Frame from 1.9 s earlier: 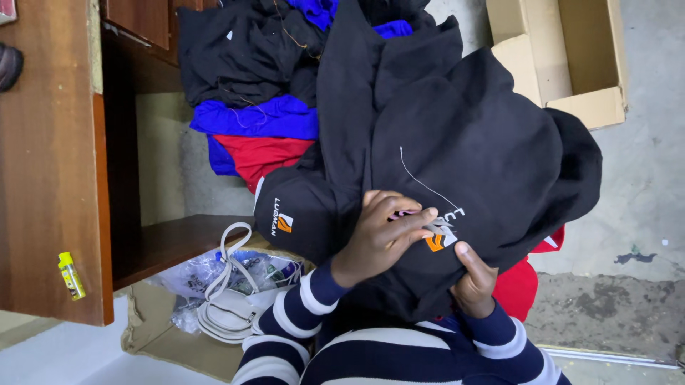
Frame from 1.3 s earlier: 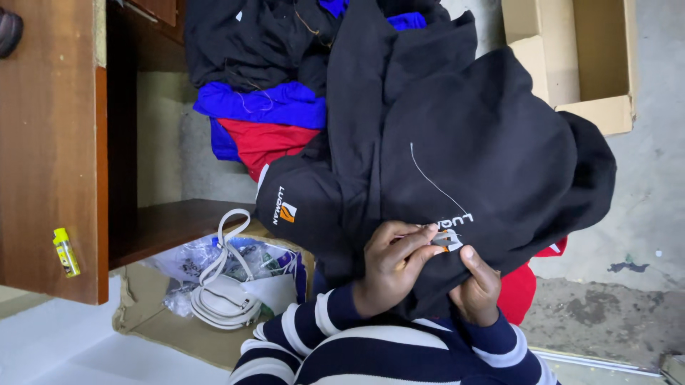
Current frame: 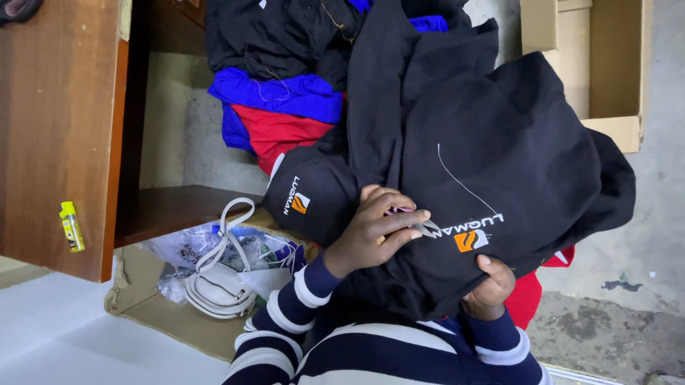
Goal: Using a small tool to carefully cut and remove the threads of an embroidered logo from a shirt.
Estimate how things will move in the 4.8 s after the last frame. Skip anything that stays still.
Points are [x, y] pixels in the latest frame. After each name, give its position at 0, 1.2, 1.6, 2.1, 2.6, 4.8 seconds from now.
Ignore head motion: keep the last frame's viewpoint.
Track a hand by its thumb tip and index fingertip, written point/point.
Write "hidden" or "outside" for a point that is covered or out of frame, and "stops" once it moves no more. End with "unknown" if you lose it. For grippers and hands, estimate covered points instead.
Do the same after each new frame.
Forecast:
pink thread snips: [414, 219] [416, 219] [417, 219] [431, 221] [421, 217] [402, 146]
left hand: [423, 240]/[430, 222] [423, 238]/[431, 219] [423, 235]/[432, 221] [434, 241]/[445, 223] [430, 231]/[433, 219] [420, 148]/[435, 132]
right hand: [483, 261]/[475, 230] [486, 261]/[480, 229] [484, 262]/[481, 229] [485, 259]/[482, 230] [492, 259]/[483, 236] [451, 273]/[457, 245]

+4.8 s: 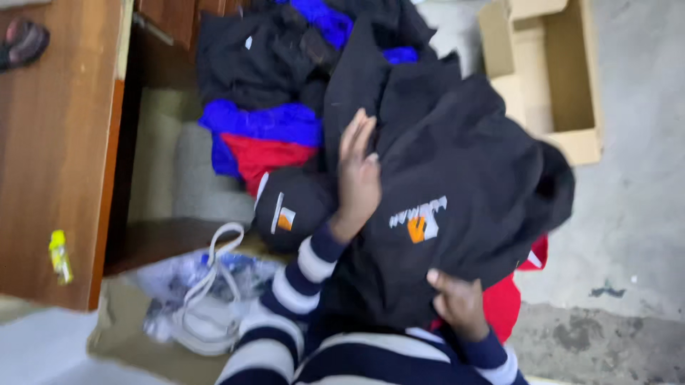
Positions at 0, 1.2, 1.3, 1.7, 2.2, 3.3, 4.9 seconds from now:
pink thread snips: [370, 160] [415, 223] [417, 224] [419, 225] [418, 227] [421, 226] [421, 326]
left hand: [386, 161]/[398, 146] [418, 238]/[420, 220] [418, 238]/[422, 220] [419, 238]/[424, 220] [420, 240]/[425, 220] [421, 240]/[427, 223] [422, 335]/[451, 347]
right hand: [434, 277]/[437, 250] [462, 238]/[448, 226] [465, 238]/[451, 225] [462, 237]/[451, 223] [464, 245]/[455, 229] [460, 247]/[456, 227] [466, 246]/[463, 223]

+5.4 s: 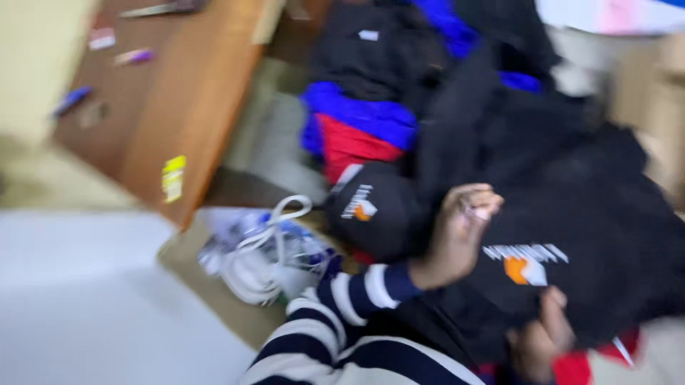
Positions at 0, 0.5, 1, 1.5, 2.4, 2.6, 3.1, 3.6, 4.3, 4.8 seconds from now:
black shirt with embroidered logos: [524, 219] [544, 209] [477, 197] [478, 200] [487, 203] stops
pink thread snips: [471, 210] [565, 321] [496, 278] [496, 287] stops
yellow lighter: [172, 179] [172, 179] [326, 235] [442, 278] [456, 252] hidden hidden hidden [468, 248] [452, 219]
left hand: [490, 245]/[510, 248] [515, 290]/[533, 267] [153, 225]/[130, 207] [449, 270]/[454, 278] [457, 241]/[447, 267] [463, 239]/[448, 260] [466, 246]/[449, 265] [467, 243]/[448, 264] [467, 250]/[447, 268] [469, 245]/[447, 265]
right hand: [547, 301]/[534, 328] [551, 317]/[553, 311] [498, 282]/[498, 276] [499, 286]/[496, 287] [490, 289]/[500, 279] [491, 289]/[502, 280] [492, 292]/[492, 292] [492, 290]/[495, 290] stops

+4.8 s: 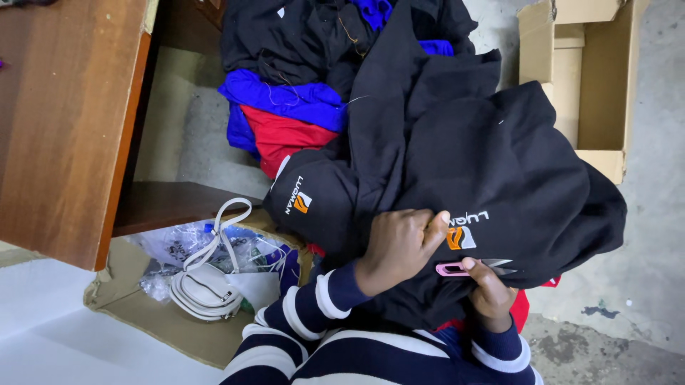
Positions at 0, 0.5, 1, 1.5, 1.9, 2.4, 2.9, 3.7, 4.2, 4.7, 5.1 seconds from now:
black shirt with embroidered logos: [462, 180] [459, 178] [471, 179] [458, 178] [458, 178] [460, 189] [463, 185] [471, 191] [472, 189] [471, 181] [470, 188]
pink thread snips: [470, 267] [460, 263] [507, 270] [466, 251] [461, 243] [291, 190] [358, 224] [392, 256] [417, 254] [437, 253] [435, 248]
yellow lighter: [434, 194] [419, 163] [146, 157] [68, 210] stops
left hand: [447, 222]/[426, 243] [436, 177]/[445, 179] [145, 174]/[132, 164] [405, 256]/[422, 237] [452, 261]/[465, 244] [317, 199]/[303, 200] [382, 225]/[364, 243] [428, 265]/[399, 281] [447, 246]/[421, 237] [443, 265]/[452, 232] [434, 261]/[444, 240]
right hand: [469, 264]/[473, 263] [458, 273]/[466, 265] [494, 279]/[503, 257] [463, 265]/[465, 247] [483, 255]/[479, 238] [583, 231]/[593, 203] [446, 271]/[393, 264] [454, 275]/[454, 241] [472, 237]/[460, 248] [481, 236]/[461, 251] [478, 239]/[462, 251]

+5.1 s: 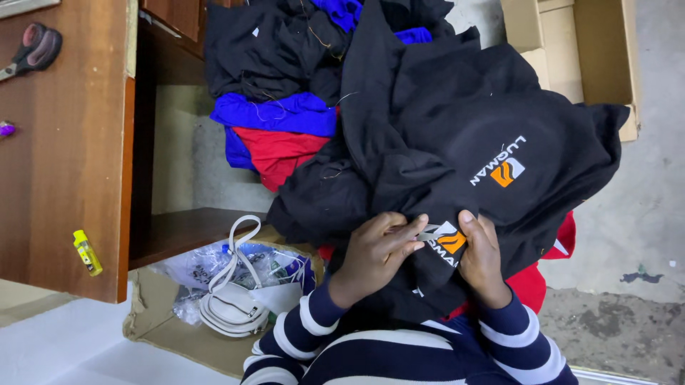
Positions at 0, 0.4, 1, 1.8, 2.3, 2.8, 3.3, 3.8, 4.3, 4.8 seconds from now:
pink thread snips: [422, 236] [423, 240] [419, 237] [422, 237] [426, 262] [431, 255] [428, 253] [426, 250] [418, 248] [408, 250]
left hand: [424, 250]/[429, 227] [423, 250]/[428, 231] [423, 245]/[430, 232] [426, 245]/[431, 230] [429, 276]/[426, 253] [432, 270]/[430, 249] [427, 268]/[428, 247] [426, 265]/[425, 245] [421, 259]/[421, 236] [413, 261]/[410, 235]
right hand: [470, 221]/[456, 235] [473, 221]/[458, 235] [467, 228]/[453, 242] [468, 225]/[453, 240] [463, 215]/[457, 242] [461, 212]/[468, 245] [463, 212]/[466, 246] [462, 216]/[450, 241] [452, 225]/[446, 230] [455, 229]/[454, 246]

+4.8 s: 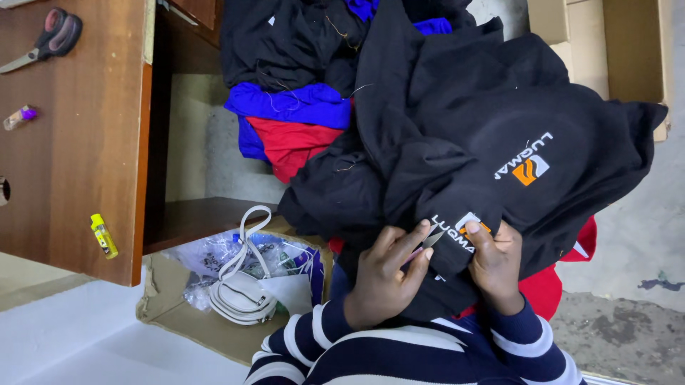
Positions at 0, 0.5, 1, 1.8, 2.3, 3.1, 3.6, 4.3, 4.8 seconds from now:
pink thread snips: [424, 245] [423, 243] [428, 239] [433, 249] [430, 249] [430, 242] [429, 241] [394, 234] [371, 229]
left hand: [428, 256]/[426, 230] [426, 257]/[427, 229] [430, 254]/[430, 228] [435, 263]/[431, 236] [436, 262]/[432, 235] [438, 254]/[441, 236] [435, 251]/[436, 229] [389, 212]/[395, 185] [375, 249]/[381, 249]
right hand: [473, 225]/[471, 243] [474, 228]/[468, 238] [476, 230]/[468, 235] [470, 228]/[468, 243] [470, 228]/[469, 245] [470, 223]/[470, 244] [478, 224]/[471, 240] [434, 247]/[423, 255] [550, 224]/[536, 244]

